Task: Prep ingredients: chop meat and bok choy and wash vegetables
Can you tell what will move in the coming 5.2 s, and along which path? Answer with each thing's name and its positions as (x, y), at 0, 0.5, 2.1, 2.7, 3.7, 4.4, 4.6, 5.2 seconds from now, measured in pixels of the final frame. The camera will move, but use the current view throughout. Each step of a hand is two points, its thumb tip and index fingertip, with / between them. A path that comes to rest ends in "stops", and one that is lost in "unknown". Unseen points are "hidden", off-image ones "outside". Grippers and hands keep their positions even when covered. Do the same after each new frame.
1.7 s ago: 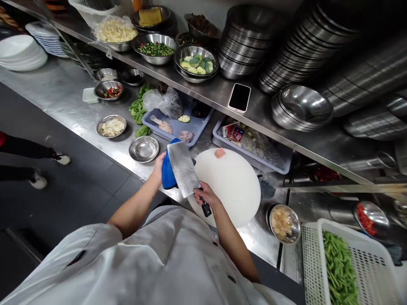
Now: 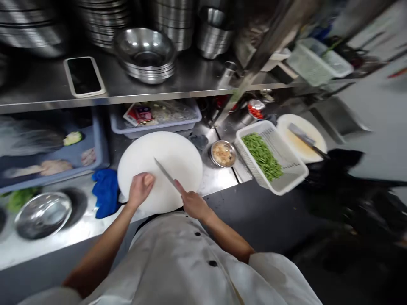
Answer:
cleaver with black handle: (169, 177) (163, 187) (169, 178) (180, 175) (161, 189) (161, 189) (163, 189) (163, 183)
left hand: (152, 183)/(149, 176) (150, 182)/(151, 181) (140, 161)/(147, 163) (157, 158)/(157, 154) (149, 186)/(150, 185) (151, 186)/(152, 185) stops
right hand: (184, 202)/(177, 183) (186, 209)/(179, 204) (178, 193)/(179, 195) (186, 190)/(186, 191) (186, 208)/(179, 209) (184, 207)/(181, 209) (183, 207)/(181, 209) (177, 199)/(177, 198)

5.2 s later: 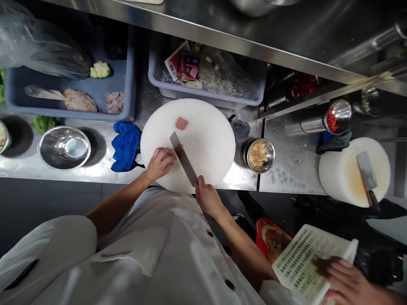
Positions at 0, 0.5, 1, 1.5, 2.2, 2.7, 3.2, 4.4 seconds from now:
cleaver with black handle: (186, 163) (185, 171) (182, 171) (179, 165) (182, 162) (178, 167) (172, 163) hidden
pink luncheon meat: (173, 155) (177, 157) (178, 158) (173, 156) (180, 154) (179, 158) (180, 153) (179, 149)
left hand: (171, 161)/(175, 159) (170, 160)/(174, 159) (170, 160)/(174, 159) (170, 160)/(175, 159) (170, 160)/(174, 159) (170, 161)/(173, 159) (171, 162)/(174, 161) (164, 148)/(166, 143)
right hand: (196, 187)/(196, 184) (200, 198)/(199, 196) (201, 201)/(199, 200) (197, 193)/(194, 189) (197, 191)/(196, 187) (195, 197)/(193, 189) (195, 196)/(191, 184) unknown

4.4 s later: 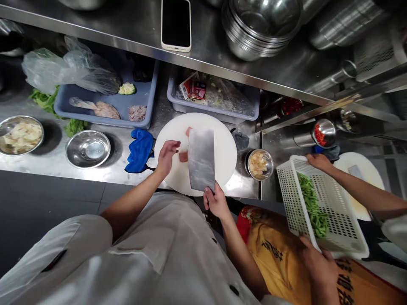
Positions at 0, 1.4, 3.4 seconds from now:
cleaver with black handle: hidden (217, 192) (202, 157)
pink luncheon meat: (184, 156) (184, 156) (103, 154)
left hand: (178, 149)/(179, 146) (194, 139)/(197, 139) (71, 151)/(67, 150)

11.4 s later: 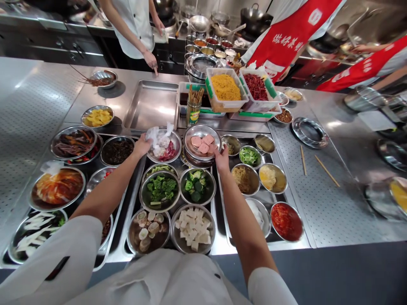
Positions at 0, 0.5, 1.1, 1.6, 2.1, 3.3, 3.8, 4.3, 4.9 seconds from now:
right hand: (214, 147)/(220, 143) (220, 147)/(223, 145) outside outside outside unknown

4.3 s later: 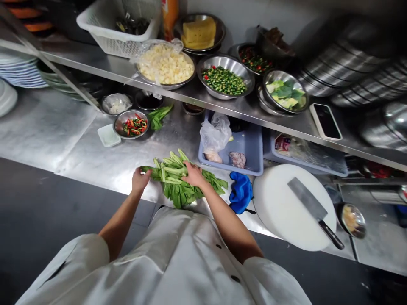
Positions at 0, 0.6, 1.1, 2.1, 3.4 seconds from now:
bunch of bok choy: (180, 180) (176, 177) (169, 169) (153, 155) (153, 153)
left hand: (151, 170)/(147, 168) (170, 163)/(168, 161) (140, 130)/(134, 128) (152, 141)/(145, 130) (151, 137)/(144, 122)
right hand: (182, 178)/(182, 165) (175, 171)/(177, 166) (182, 149)/(181, 147) (148, 134)/(148, 126) (159, 127)/(162, 126)

